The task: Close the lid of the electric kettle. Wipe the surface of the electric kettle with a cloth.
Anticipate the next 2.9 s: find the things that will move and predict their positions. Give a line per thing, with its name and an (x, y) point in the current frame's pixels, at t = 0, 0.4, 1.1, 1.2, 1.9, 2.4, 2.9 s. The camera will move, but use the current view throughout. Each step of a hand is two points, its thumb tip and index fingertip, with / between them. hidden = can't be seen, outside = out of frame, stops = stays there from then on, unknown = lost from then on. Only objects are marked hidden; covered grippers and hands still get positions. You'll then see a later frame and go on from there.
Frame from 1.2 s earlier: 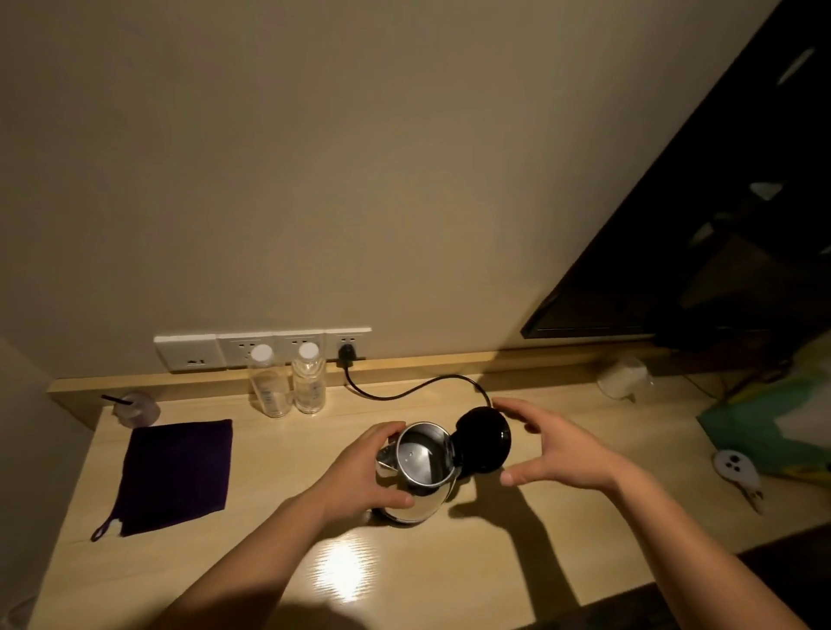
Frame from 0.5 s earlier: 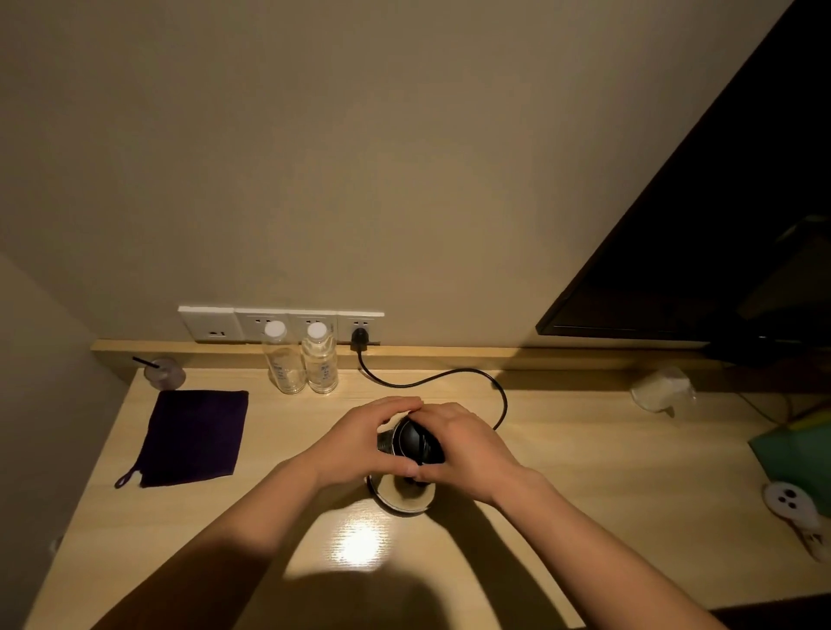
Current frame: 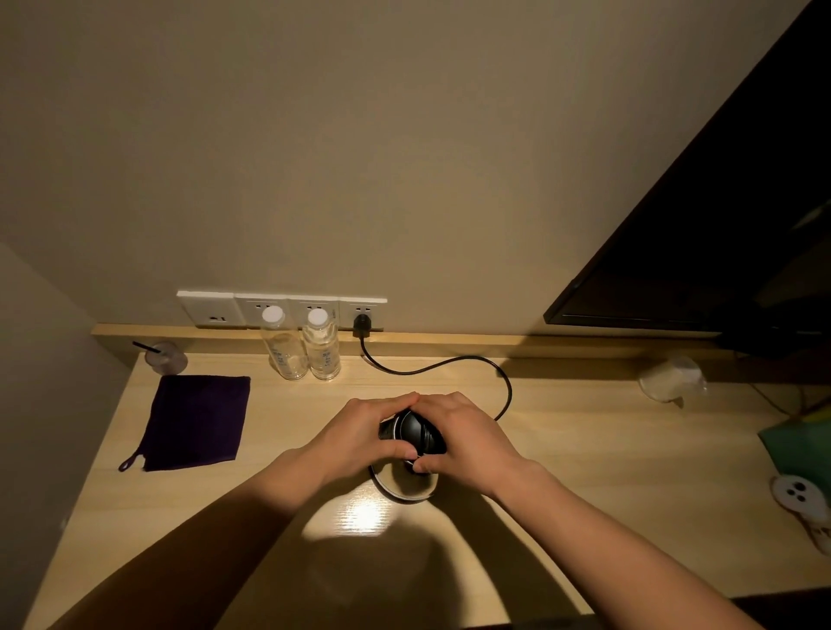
purple cloth: (195, 421) (195, 421) (198, 416) (201, 418) (207, 394) (313, 375) (408, 392)
left hand: (414, 457)/(414, 394) (373, 439)/(359, 385) (166, 421)/(137, 427) (168, 423)/(145, 424) (191, 389)/(240, 379) (297, 355)/(327, 346) (423, 386)/(430, 401)
right hand: (411, 462)/(405, 397) (402, 462)/(411, 388) (229, 408)/(238, 416) (225, 409)/(239, 416) (213, 371)/(206, 355) (421, 406)/(416, 397) (429, 446)/(429, 407)

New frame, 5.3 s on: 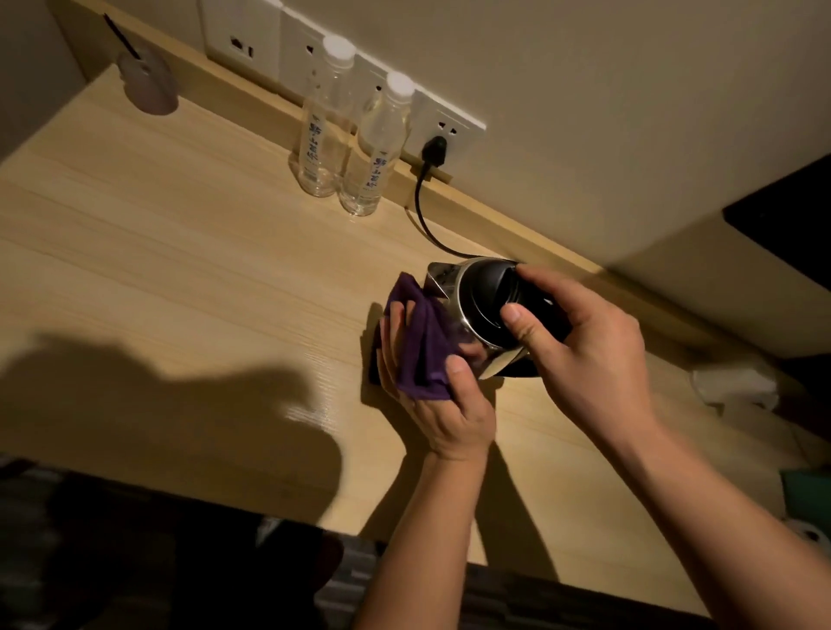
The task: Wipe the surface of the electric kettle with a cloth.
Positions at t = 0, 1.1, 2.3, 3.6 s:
purple cloth: (421, 340) (444, 252) (204, 266) (165, 177)
left hand: (437, 338)/(402, 317) (451, 249)/(462, 274) (159, 195)/(200, 201) (154, 167)/(159, 128)
right hand: (510, 308)/(522, 266) (507, 306)/(517, 266) (279, 227)/(255, 219) (156, 197)/(212, 146)

